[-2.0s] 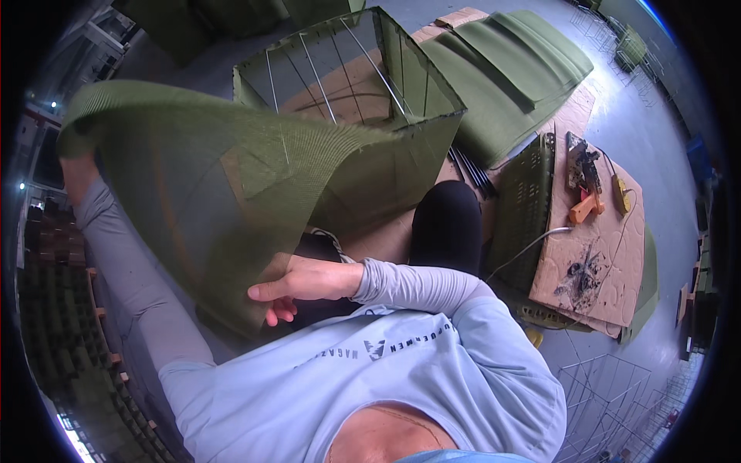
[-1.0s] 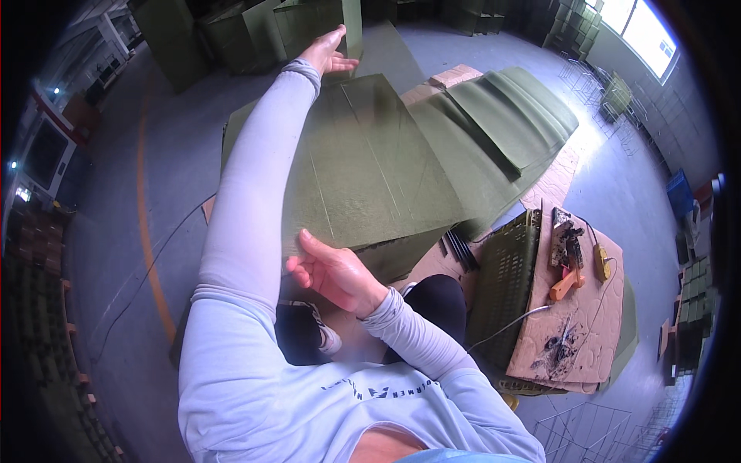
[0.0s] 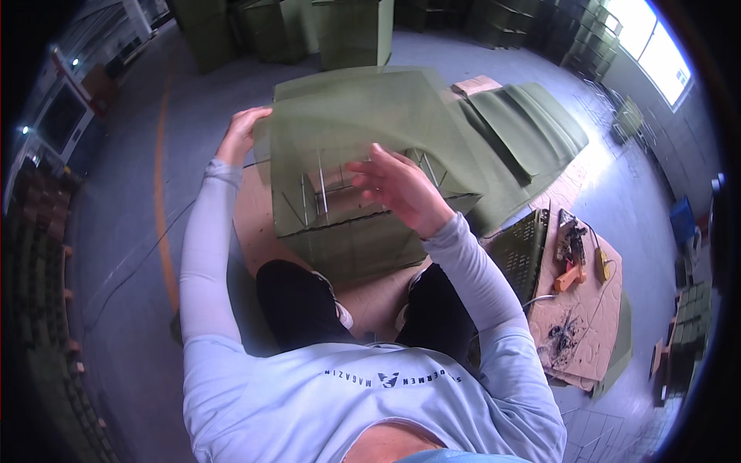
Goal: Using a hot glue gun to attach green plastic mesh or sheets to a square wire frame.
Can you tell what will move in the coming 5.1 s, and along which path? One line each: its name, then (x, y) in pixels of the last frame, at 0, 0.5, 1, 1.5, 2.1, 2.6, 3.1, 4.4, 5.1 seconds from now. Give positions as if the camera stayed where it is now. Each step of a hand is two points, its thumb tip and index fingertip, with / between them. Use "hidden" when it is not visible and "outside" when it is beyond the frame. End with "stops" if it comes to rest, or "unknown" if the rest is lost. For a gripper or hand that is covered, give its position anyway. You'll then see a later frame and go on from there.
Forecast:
green mesh sheet: (365, 133) (368, 142) (365, 149) (364, 152) (366, 164) (370, 156) (358, 154) (360, 159) (361, 164)
left hand: (270, 111)/(271, 110) (260, 117)/(258, 116) (269, 160)/(272, 158) (266, 169)/(268, 170) (264, 183)/(267, 181) (264, 184)/(267, 183) (272, 189)/(275, 185) (268, 200)/(266, 191) (267, 204)/(263, 195)
right hand: (379, 145)/(363, 155) (488, 151)/(483, 154) (500, 155)/(495, 157) (502, 165)/(498, 173) (500, 176)/(498, 184) (499, 179)/(499, 189) (502, 178)/(499, 190) (501, 175)/(510, 167) (385, 246)/(389, 195)

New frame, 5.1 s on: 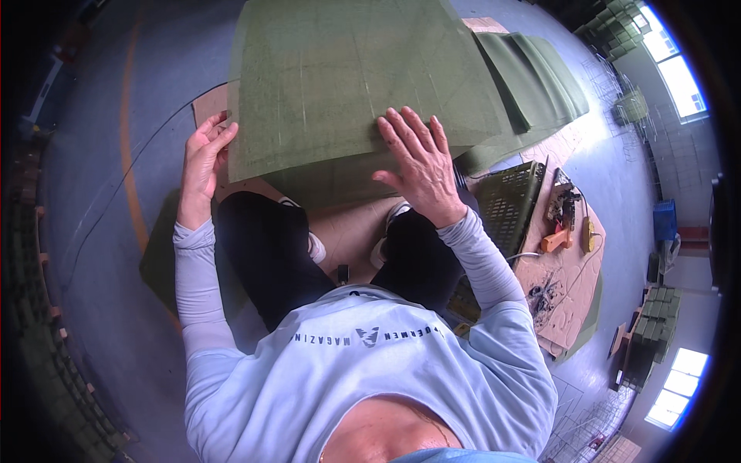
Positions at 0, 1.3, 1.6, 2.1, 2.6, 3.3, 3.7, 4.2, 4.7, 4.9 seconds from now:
left hand: (234, 124)/(230, 114) (345, 159)/(329, 105) (339, 158)/(332, 101) (334, 155)/(329, 103) (350, 145)/(332, 90) (377, 163)/(365, 92) (379, 161)/(363, 90) (321, 159)/(297, 98) (349, 151)/(321, 92) (372, 147)/(350, 94)
right hand: (373, 178)/(384, 118) (333, 182)/(338, 109) (341, 180)/(359, 101) (405, 137)/(437, 84) (393, 142)/(407, 85) (405, 133)/(431, 85) (446, 128)/(475, 83) (432, 137)/(453, 82) (382, 146)/(395, 87) (355, 141)/(362, 90)

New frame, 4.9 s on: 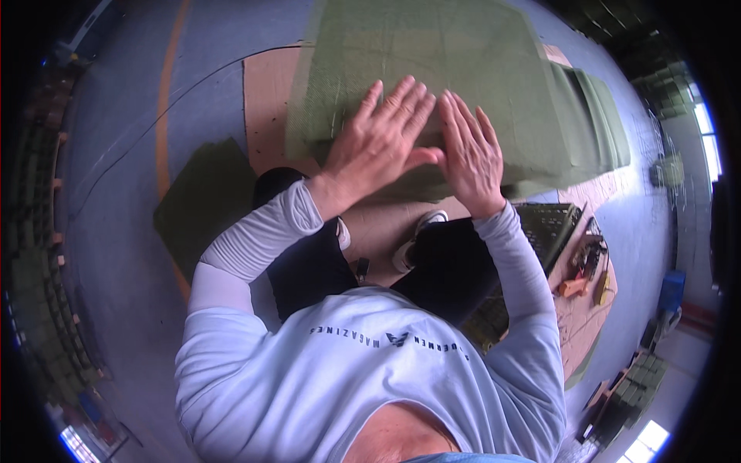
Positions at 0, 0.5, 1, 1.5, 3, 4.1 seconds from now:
left hand: (441, 158)/(430, 96) (442, 168)/(437, 94) (415, 165)/(411, 91) (391, 160)/(375, 79) (354, 14)/outside outside
right hand: (424, 146)/(444, 95) (457, 144)/(493, 94) (493, 161)/(530, 109) (522, 160)/(565, 125) (546, 102)/(565, 87) (503, 29)/(520, 22)

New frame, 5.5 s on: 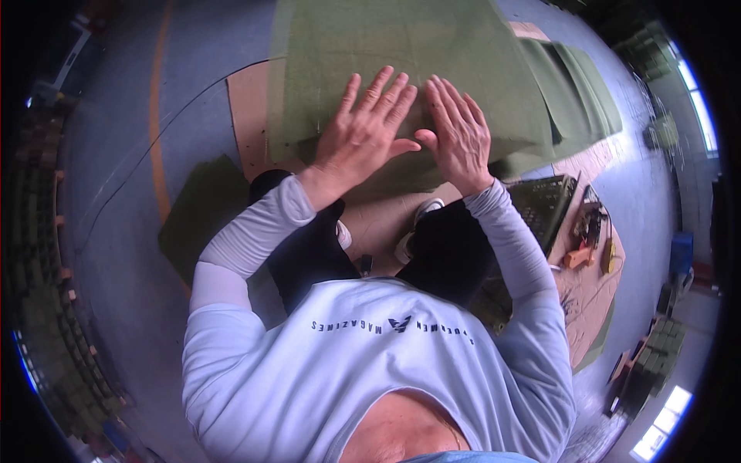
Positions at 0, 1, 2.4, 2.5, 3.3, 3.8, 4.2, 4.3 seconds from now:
green mesh sheet: (405, 79) (409, 71) (367, 60) (368, 58) (363, 63) (377, 55) (370, 49) (367, 53)
mesh-sided wire box frame: (399, 110) (398, 92) (365, 79) (365, 79) (358, 93) (383, 87) (374, 82) (366, 85)
left hand: (412, 143)/(412, 86) outside (202, 76)/(190, 89) (230, 37)/(216, 28) (244, 46)/(225, 42) (328, 110)/(318, 54) (328, 119)/(311, 66) (331, 117)/(313, 71)
right hand: (413, 130)/(438, 81) (538, 147)/(557, 138) (474, 20)/(482, 8) (449, 21)/(473, 14) (478, 99)/(481, 81) (575, 254)/(575, 260) (567, 241)/(565, 259) (559, 245)/(566, 255)

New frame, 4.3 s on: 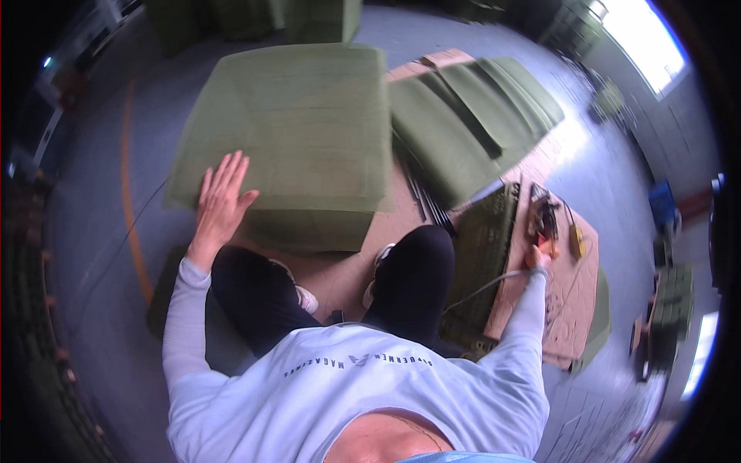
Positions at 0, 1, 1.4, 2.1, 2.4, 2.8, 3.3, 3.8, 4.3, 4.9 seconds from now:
green mesh sheet: (289, 127) (293, 130) (292, 135) (293, 139) (293, 138) (294, 143) (296, 145) (294, 140) (291, 137) (296, 124)
orange hot glue gun: (545, 231) (499, 172) (439, 192) (434, 146) (432, 127) (428, 104) (418, 80) (417, 82) (429, 130) (464, 156)
left hand: (260, 193)/(243, 155) (179, 168)/(177, 163) (173, 173)/(174, 166) (171, 176)/(172, 168) (172, 178)/(174, 170) (172, 179)/(173, 171) (173, 183)/(174, 176) (173, 183)/(173, 175) (173, 178)/(172, 171) (177, 167)/(176, 161)
right hand: (527, 250)/(538, 256) (510, 187)/(497, 175) (460, 201)/(440, 199) (446, 155)/(437, 156) (440, 136)/(433, 136) (434, 112)/(428, 114) (423, 85)/(416, 91) (423, 90)/(417, 95) (437, 142)/(432, 140) (479, 163)/(454, 166)

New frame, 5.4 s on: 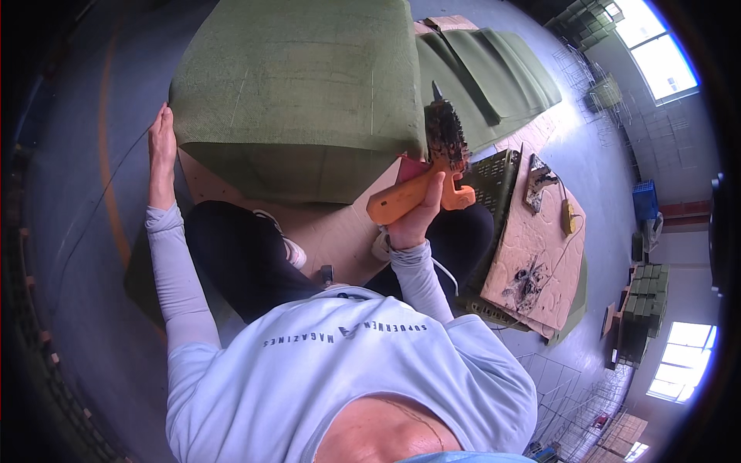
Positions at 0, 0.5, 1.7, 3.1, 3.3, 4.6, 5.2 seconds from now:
mesh-sided wire box frame: (301, 110) (319, 108) stops
orange hot glue gun: (440, 162) (502, 161) (287, 180) (290, 177) (287, 176) (333, 174) (316, 180)
left hand: (164, 106)/(164, 104) (224, 112)/(200, 92) (214, 112)/(221, 103) (211, 114)/(218, 103) stops
right hand: (441, 178)/(429, 158) (494, 150)/(493, 138) (283, 222)/(278, 190) (283, 209)/(280, 198) (280, 210)/(278, 196) (327, 205)/(320, 191) (307, 210)/(301, 190)

